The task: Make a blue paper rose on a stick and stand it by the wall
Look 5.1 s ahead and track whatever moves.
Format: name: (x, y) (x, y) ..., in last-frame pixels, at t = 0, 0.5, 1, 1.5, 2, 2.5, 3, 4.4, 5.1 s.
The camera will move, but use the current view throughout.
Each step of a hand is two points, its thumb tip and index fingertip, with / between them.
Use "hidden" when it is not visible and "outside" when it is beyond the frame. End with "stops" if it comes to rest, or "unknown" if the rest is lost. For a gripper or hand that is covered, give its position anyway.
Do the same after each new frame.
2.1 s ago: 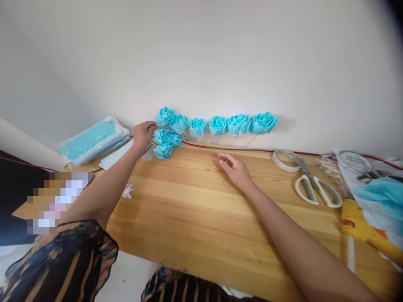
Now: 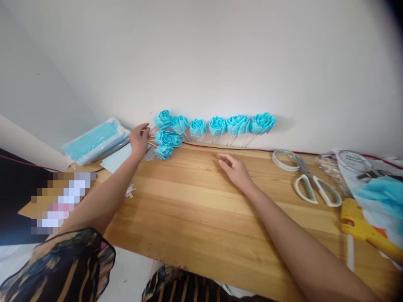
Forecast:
left hand: (147, 129)/(149, 124) (148, 135)/(151, 131) (154, 135)/(156, 132) (157, 133)/(157, 127) (158, 133)/(156, 126) (151, 132)/(149, 125) (148, 132)/(147, 126) (166, 130)/(159, 111) (163, 130)/(160, 115)

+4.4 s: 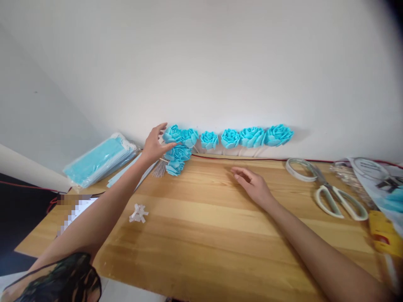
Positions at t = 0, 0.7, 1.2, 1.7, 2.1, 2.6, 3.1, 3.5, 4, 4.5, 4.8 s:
left hand: (176, 144)/(167, 124) (175, 148)/(172, 131) (234, 181)/(240, 179) (232, 174)/(232, 174) (233, 172)/(229, 178) (241, 156)/(239, 151) (242, 149)/(239, 150) (242, 149)/(240, 150) (242, 149)/(240, 150) (242, 150)/(241, 151) (239, 154)/(239, 152)
right hand: (235, 175)/(231, 171) (234, 176)/(229, 171) (235, 174)/(230, 169) (245, 167)/(240, 162) (262, 160)/(260, 154) (260, 152)/(259, 150) (261, 150)/(258, 152) (260, 151)/(258, 153) (260, 151)/(258, 154) (260, 150)/(259, 150) (261, 149)/(260, 150)

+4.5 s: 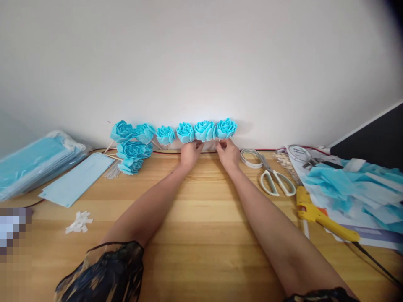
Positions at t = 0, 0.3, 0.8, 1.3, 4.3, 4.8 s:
left hand: (202, 144)/(202, 145) (199, 148)/(201, 146) (185, 162)/(183, 168) (185, 163)/(175, 171) unknown
right hand: (218, 143)/(218, 143) (217, 142)/(218, 143) (219, 141)/(219, 143) (226, 152)/(226, 152) (193, 196)/(192, 193) (205, 186)/(190, 185)

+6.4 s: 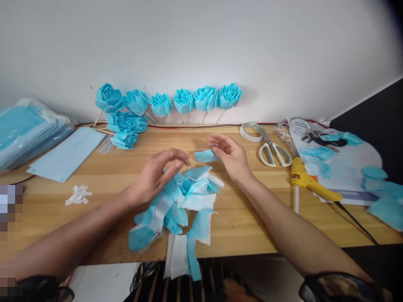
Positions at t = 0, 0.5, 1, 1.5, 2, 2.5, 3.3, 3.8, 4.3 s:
small blue paper piece: (205, 156) (188, 142) (167, 148) stops
folded blue paper strip: hidden hidden (171, 184) (171, 184) (167, 169) (184, 169) (182, 161) (190, 161) (193, 155)
blue paper piece with white edge: hidden hidden hidden hidden hidden hidden (177, 143) (174, 142) (169, 141)
left hand: (185, 165)/(191, 163) (185, 143)/(184, 146) (172, 135)/(174, 133) (163, 174)/(166, 172) (171, 154)/(167, 159) (185, 151)/(177, 159) (177, 143)/(172, 152) (171, 140)/(168, 150) (182, 147)/(183, 148)
right hand: (212, 148)/(211, 135) (210, 151)/(204, 138) (196, 158)/(187, 155) (170, 174)/(168, 167) (183, 179)/(181, 179) (191, 160)/(195, 139) (206, 138)/(204, 129) (195, 156)/(196, 157) (199, 150)/(199, 151)

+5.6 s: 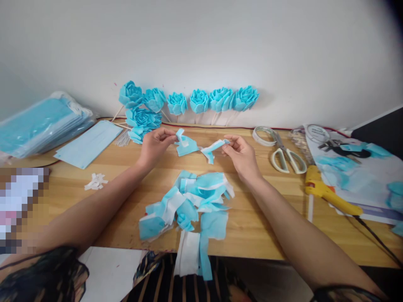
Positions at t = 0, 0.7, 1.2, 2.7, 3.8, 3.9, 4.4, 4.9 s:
folded blue paper strip: (212, 150) (203, 156) (206, 153) (205, 150) stops
white square paper piece: hidden hidden hidden (212, 182) (208, 180) (212, 169) (210, 153) (229, 144)
left hand: (179, 137)/(176, 138) (183, 137)/(183, 132) (182, 133)/(201, 152) (200, 152)/(194, 160) (200, 158)/(200, 164) (201, 158)/(200, 164) (210, 175)/(211, 177) (208, 167)/(202, 177)
right hand: (222, 144)/(224, 138) (206, 155)/(215, 125) (203, 155)/(218, 118) (216, 147)/(214, 149) (211, 176)/(207, 179) (215, 166)/(211, 167) (221, 150)/(223, 149) (239, 136)/(236, 136)

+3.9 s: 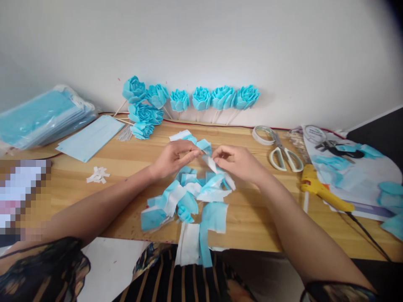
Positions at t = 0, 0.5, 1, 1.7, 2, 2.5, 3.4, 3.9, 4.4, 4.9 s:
white square paper piece: (213, 164) (212, 148) (230, 141) (225, 142) (225, 142) (225, 142) (225, 142) (225, 142) hidden hidden
crumpled blue and white paper piece: hidden hidden (221, 176) (229, 178) (230, 180) (226, 170) (225, 166) (230, 157) (228, 160) (234, 157)
left hand: (203, 153)/(202, 159) (212, 169)/(212, 172) (210, 162)/(203, 172) (209, 164)/(213, 159) (208, 170)/(214, 158) (209, 163)/(209, 159) (205, 164)/(208, 156) (204, 166)/(208, 166) (223, 157)/(217, 157) (219, 154)/(214, 158)
right hand: (215, 161)/(212, 163) (222, 146)/(224, 145) (240, 133)/(237, 133) (219, 155)/(220, 163) (220, 161)/(213, 159) (216, 159)/(211, 153) (218, 156)/(212, 144) (228, 142)/(230, 147) (223, 144)/(225, 149) (229, 138)/(229, 144)

